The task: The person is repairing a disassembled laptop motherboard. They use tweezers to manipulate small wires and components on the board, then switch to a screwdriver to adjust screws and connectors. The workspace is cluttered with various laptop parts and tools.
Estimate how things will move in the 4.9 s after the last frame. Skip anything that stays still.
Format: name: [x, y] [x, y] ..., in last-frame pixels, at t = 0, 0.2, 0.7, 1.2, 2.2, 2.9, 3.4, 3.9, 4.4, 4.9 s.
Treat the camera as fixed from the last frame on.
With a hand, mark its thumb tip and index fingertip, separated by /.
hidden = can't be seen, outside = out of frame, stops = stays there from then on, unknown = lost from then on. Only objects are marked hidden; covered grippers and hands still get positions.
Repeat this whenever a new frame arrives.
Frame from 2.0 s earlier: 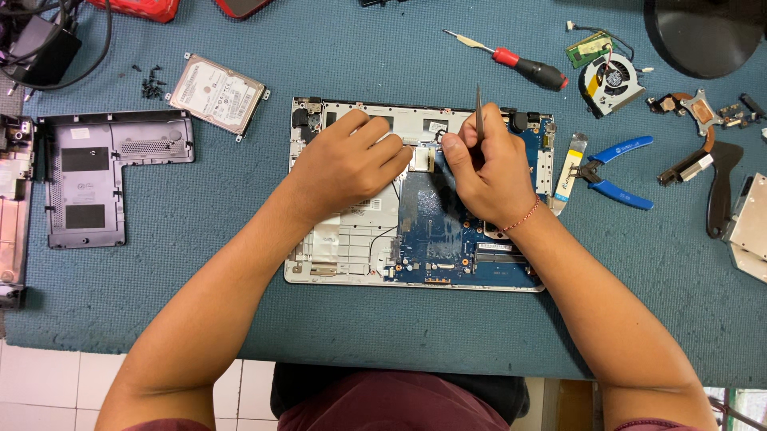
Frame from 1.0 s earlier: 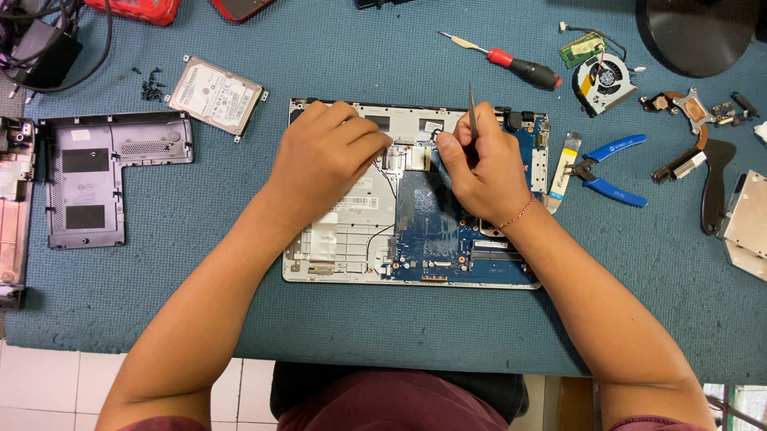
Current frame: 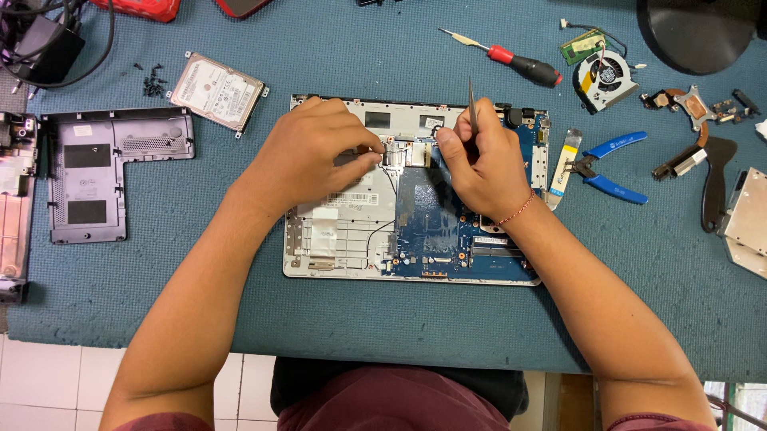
left hand: [377, 153]/[374, 149] [377, 157]/[371, 157] [396, 150]/[382, 161] [398, 152]/[388, 160] [405, 152]/[391, 156] [389, 137]/[396, 133] [367, 126]/[383, 115] [401, 139]/[395, 144] [411, 139]/[397, 138] [409, 146]/[396, 149]

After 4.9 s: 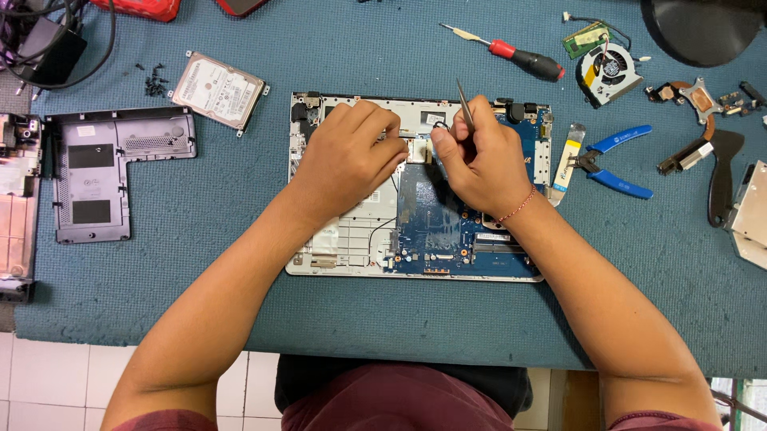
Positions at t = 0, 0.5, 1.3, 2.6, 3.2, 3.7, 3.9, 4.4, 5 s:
metal tweezers: [466, 110] [466, 111] [425, 182] [418, 188] [432, 180] [437, 162] stops
right hand: [437, 130]/[462, 136] [437, 130]/[461, 137] [426, 161]/[413, 160] [430, 167]/[420, 163] [438, 158]/[424, 150] [453, 148]/[430, 137] stops

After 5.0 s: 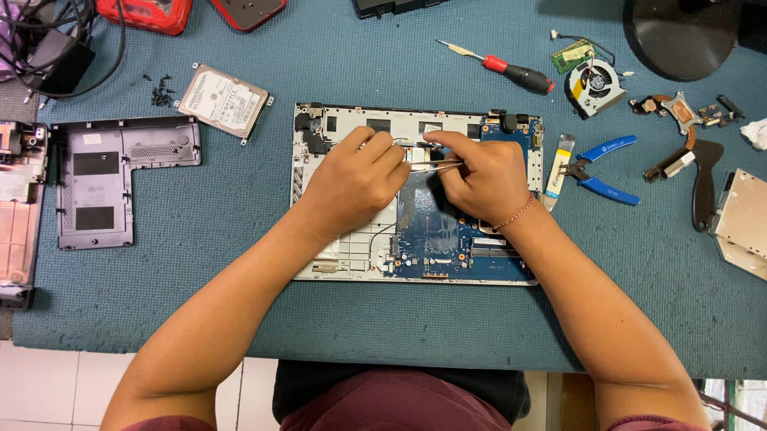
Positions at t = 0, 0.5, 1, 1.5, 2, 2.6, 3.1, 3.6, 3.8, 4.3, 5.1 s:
metal tweezers: [437, 165] [437, 164] [436, 165] [435, 166] [431, 181] [420, 197] [399, 196] [434, 169] [438, 162] [428, 174] [419, 183]
left hand: [402, 156]/[398, 166] [402, 151]/[396, 165] [404, 153]/[396, 162] [401, 154]/[398, 162] [402, 154]/[398, 163] [401, 149]/[393, 158] [403, 154]/[389, 152] [400, 140]/[398, 135] [403, 139]/[401, 140] [404, 143]/[397, 144] [403, 141]/[394, 142]
right hand: [452, 157]/[430, 142] [452, 157]/[429, 139] [450, 156]/[430, 137] [450, 157]/[428, 138] [441, 165]/[421, 157] [433, 175]/[417, 167] [427, 175]/[421, 171] [448, 157]/[432, 139] [454, 155]/[435, 134] [445, 162]/[423, 144] [431, 167]/[416, 158]

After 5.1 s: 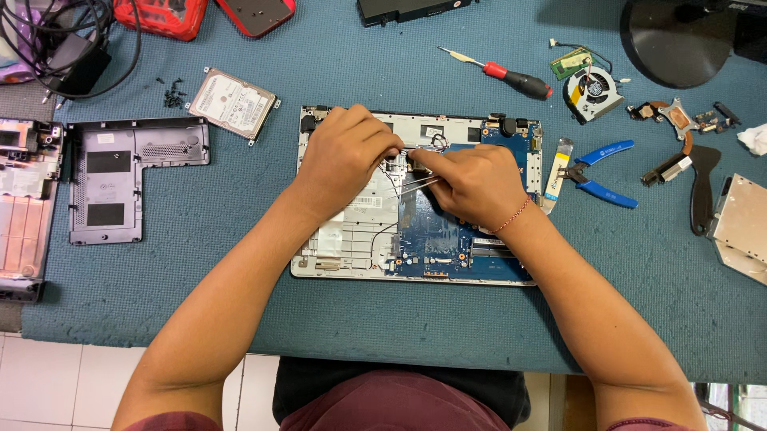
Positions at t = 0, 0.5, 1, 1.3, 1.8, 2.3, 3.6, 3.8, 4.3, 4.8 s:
left hand: [405, 142]/[395, 143] [396, 139]/[388, 139] [393, 153]/[396, 150] [403, 147]/[400, 146] stops
right hand: [431, 168]/[417, 159] [432, 167]/[421, 160] [434, 172]/[420, 165] [436, 172]/[419, 161] [438, 172]/[422, 164] [448, 162]/[426, 141] [439, 167]/[419, 155] [438, 168]/[419, 159] stops

